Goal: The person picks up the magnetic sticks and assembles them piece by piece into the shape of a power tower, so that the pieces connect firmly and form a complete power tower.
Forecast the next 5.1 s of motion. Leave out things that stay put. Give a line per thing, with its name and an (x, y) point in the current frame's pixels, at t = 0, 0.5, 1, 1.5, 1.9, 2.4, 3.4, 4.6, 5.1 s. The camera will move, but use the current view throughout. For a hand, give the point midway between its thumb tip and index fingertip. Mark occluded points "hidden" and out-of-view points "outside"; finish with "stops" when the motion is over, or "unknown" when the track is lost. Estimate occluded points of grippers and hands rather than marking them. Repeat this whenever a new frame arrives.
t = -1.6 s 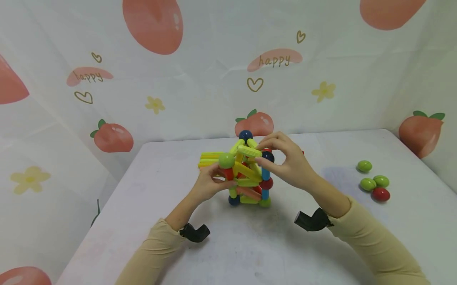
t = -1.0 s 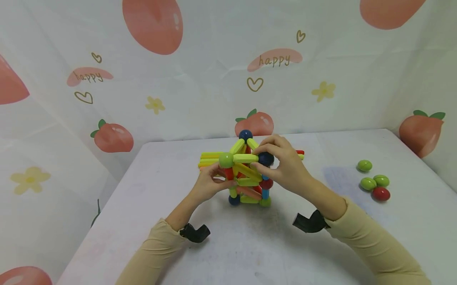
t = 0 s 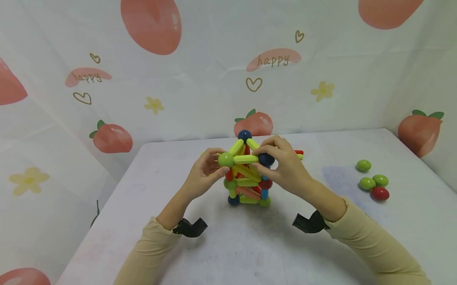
short lime magnetic stick: (301, 157) (301, 157) (301, 157) (301, 157) (292, 158) (284, 150) (244, 122) stops
short red magnetic stick: (299, 152) (299, 152) (299, 152) (299, 152) (299, 152) (299, 152) (299, 152) (293, 153) (290, 144)
right hand: (252, 163) (252, 162) (275, 142) (290, 152) (291, 159) (284, 151) (243, 121) (295, 151) (292, 145)

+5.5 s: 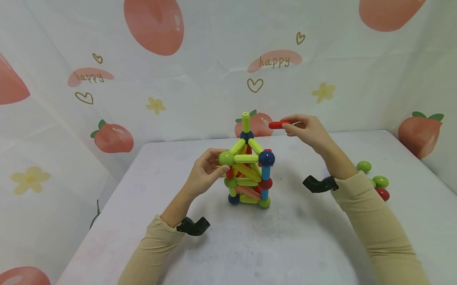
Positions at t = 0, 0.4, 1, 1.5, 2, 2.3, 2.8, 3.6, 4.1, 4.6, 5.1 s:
magnetic stick-and-ball tower: (248, 174) (248, 174) (249, 174) (249, 174) (248, 174) (248, 174) (248, 174) (238, 172) stops
short red magnetic stick: (278, 124) (243, 135) (225, 144) (222, 142) stops
short red magnetic stick: hidden hidden hidden hidden hidden hidden hidden (274, 132) (250, 148) (277, 149) (277, 149)
left hand: (226, 161) (226, 161) (226, 161) (225, 162) (225, 162) (225, 162) (225, 162) (215, 155) stops
right hand: (280, 124) (245, 127) (221, 140) (251, 127) (269, 156) (270, 163) (272, 164) (278, 127) (252, 144) (269, 137) (345, 136)

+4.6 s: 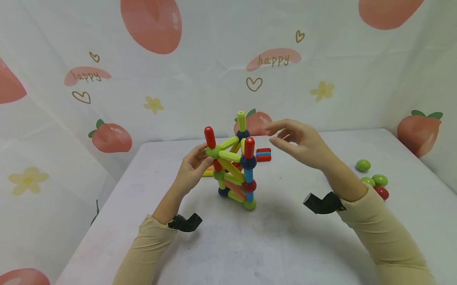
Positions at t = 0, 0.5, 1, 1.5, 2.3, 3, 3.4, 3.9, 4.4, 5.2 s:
magnetic stick-and-ball tower: (234, 171) (235, 171) (241, 171) (242, 172) (254, 171) stops
green magnetic ball: (363, 165) (363, 165) (363, 165) (349, 152) (270, 106) (264, 106) stops
green magnetic ball: (368, 182) (368, 182) (368, 182) (368, 182) (368, 182) (368, 182) (368, 182) (368, 182) (365, 183) (335, 151)
left hand: (210, 152) (212, 152) (219, 153) (220, 153) (233, 154) stops
right hand: (268, 136) (344, 135) (360, 159) (344, 149) (271, 103) (267, 101) (303, 118) (355, 159) (363, 180) (338, 150)

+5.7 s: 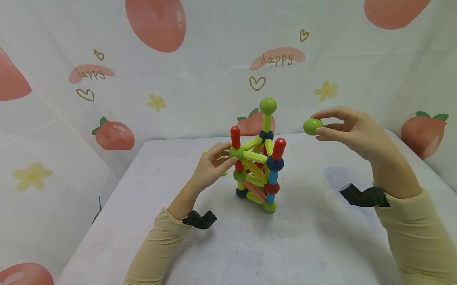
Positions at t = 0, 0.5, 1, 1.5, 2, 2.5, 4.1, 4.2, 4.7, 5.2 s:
green magnetic ball: (313, 127) (273, 117) (244, 116) (237, 119) (234, 121) stops
green magnetic ball: (384, 181) (384, 181) (384, 181) (384, 181) (384, 181) hidden (378, 172) (372, 164) (318, 132) (285, 134)
right hand: (315, 125) (272, 117) (245, 116) (235, 122) (234, 122) (289, 114) (371, 170) (366, 164) (316, 133) (284, 135)

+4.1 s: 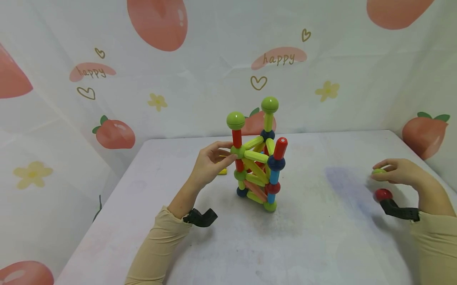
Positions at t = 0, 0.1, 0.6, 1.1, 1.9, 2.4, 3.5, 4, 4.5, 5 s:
green magnetic ball: (379, 173) (373, 164) (320, 132) (287, 133) (282, 130) (284, 129) (295, 128) stops
long yellow magnetic stick: (224, 172) (224, 172) (224, 172) (224, 172) (224, 172) (224, 172) (224, 172) (217, 174) (221, 154) (236, 122)
left hand: (233, 152) (233, 152) (233, 152) (233, 152) (233, 153) (234, 153) (219, 164) (214, 175) (219, 155) (233, 124)
right hand: (372, 171) (367, 165) (318, 133) (286, 135) (281, 132) (282, 132) (291, 130) stops

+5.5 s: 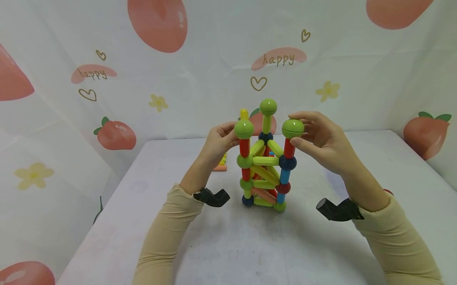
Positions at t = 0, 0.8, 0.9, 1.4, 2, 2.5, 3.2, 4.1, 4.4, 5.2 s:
long yellow magnetic stick: (244, 116) (254, 128) (255, 128) (258, 133) stops
long pink magnetic stick: (220, 169) (220, 169) (220, 169) (220, 169) (220, 169) (219, 170) (220, 145) (266, 157) (267, 156) (267, 152)
left hand: (242, 127) (249, 133) (249, 133) (252, 136) (226, 149) (222, 170) (216, 134) (252, 154) (257, 154) (253, 132)

